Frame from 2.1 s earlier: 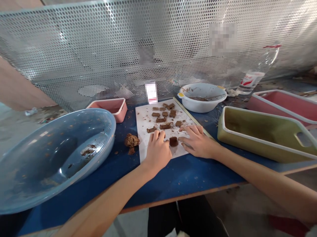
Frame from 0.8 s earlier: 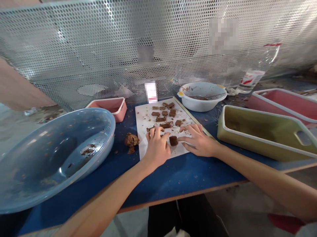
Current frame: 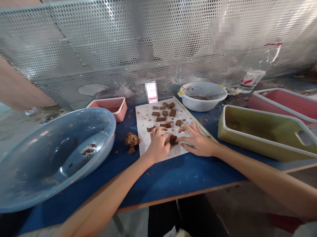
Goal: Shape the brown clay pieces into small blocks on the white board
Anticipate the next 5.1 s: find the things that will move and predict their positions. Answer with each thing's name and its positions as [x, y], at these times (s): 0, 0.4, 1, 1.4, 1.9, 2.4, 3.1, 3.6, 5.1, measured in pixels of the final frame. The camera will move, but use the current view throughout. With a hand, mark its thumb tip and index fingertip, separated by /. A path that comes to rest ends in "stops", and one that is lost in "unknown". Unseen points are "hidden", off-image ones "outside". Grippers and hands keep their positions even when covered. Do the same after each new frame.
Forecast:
left hand: [167, 143]/[172, 137] [167, 143]/[173, 138] [167, 143]/[174, 134] [166, 142]/[174, 138] [166, 142]/[174, 139] [166, 142]/[173, 139] [166, 142]/[173, 139] [165, 142]/[173, 135] [170, 148]/[171, 153]

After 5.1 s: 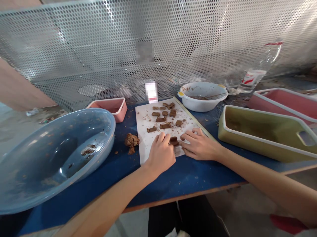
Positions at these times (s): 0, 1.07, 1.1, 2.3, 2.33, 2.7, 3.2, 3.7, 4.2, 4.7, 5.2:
left hand: [170, 148]/[170, 154] [167, 146]/[169, 150] [167, 146]/[169, 150] [169, 146]/[169, 140] [170, 145]/[169, 137] [174, 148]/[170, 129] [173, 145]/[171, 128] [172, 143]/[169, 128] stops
right hand: [183, 147]/[180, 146] [183, 146]/[179, 143] [183, 146]/[179, 143] [180, 144]/[179, 141] [180, 144]/[179, 140] [177, 143]/[177, 140] [177, 143]/[178, 140] [177, 141]/[177, 140] stops

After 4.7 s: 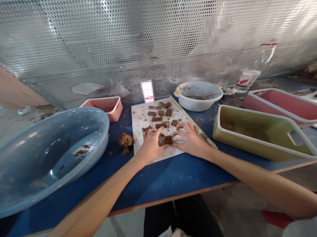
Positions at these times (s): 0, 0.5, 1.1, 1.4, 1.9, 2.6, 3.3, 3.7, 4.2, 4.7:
left hand: [169, 144]/[165, 127] [168, 142]/[165, 127] [166, 138]/[164, 128] [166, 140]/[165, 134] [168, 139]/[164, 129] stops
right hand: [172, 143]/[174, 138] [172, 141]/[173, 138] [172, 137]/[173, 134] [172, 137]/[173, 134] [171, 133]/[164, 131] [170, 133]/[167, 136] [172, 130]/[166, 133] [169, 128]/[163, 134] [169, 129]/[164, 135] [173, 127]/[168, 133]

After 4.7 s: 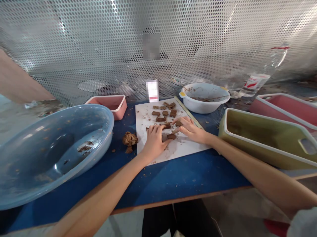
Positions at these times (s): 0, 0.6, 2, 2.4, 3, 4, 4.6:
left hand: [171, 139]/[167, 128] [171, 138]/[171, 135] stops
right hand: [178, 128]/[172, 134] [174, 136]/[174, 136] stops

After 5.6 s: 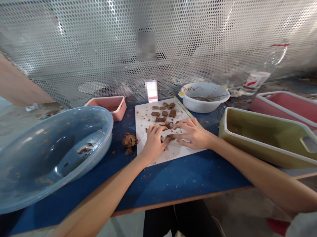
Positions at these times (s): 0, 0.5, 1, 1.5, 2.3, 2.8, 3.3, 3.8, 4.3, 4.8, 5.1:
left hand: [169, 137]/[168, 131] [169, 137]/[169, 131] [170, 137]/[169, 131] [161, 141]/[167, 143] [162, 140]/[167, 141] [162, 140]/[167, 142] [161, 140]/[166, 141] [161, 140]/[167, 140] [170, 138]/[171, 136] [169, 137]/[171, 136] [169, 139]/[169, 132]
right hand: [178, 140]/[173, 138] [180, 139]/[175, 138] [180, 137]/[179, 136] [180, 139]/[179, 139] [179, 140]/[177, 138] [179, 141]/[177, 139] [179, 139]/[178, 139] [179, 138]/[177, 135] [177, 136]/[173, 133] [178, 135]/[174, 136] [177, 138]/[174, 133]

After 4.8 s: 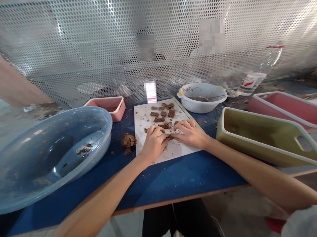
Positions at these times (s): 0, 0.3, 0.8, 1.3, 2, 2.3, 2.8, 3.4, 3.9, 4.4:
left hand: [168, 137]/[169, 136] [168, 139]/[168, 132] [155, 137]/[161, 131] [156, 137]/[161, 131] [159, 136]/[164, 129] [162, 137]/[166, 129] [161, 139]/[166, 129] [169, 141]/[169, 130] [167, 143]/[168, 131] [167, 145]/[170, 131]
right hand: [176, 135]/[173, 136] [175, 137]/[173, 133] [173, 138]/[171, 135] [174, 138]/[172, 137] [173, 137]/[171, 135] [171, 139]/[170, 134] [171, 140]/[171, 137] [170, 141]/[170, 136] [173, 141]/[171, 136] [172, 144]/[171, 136]

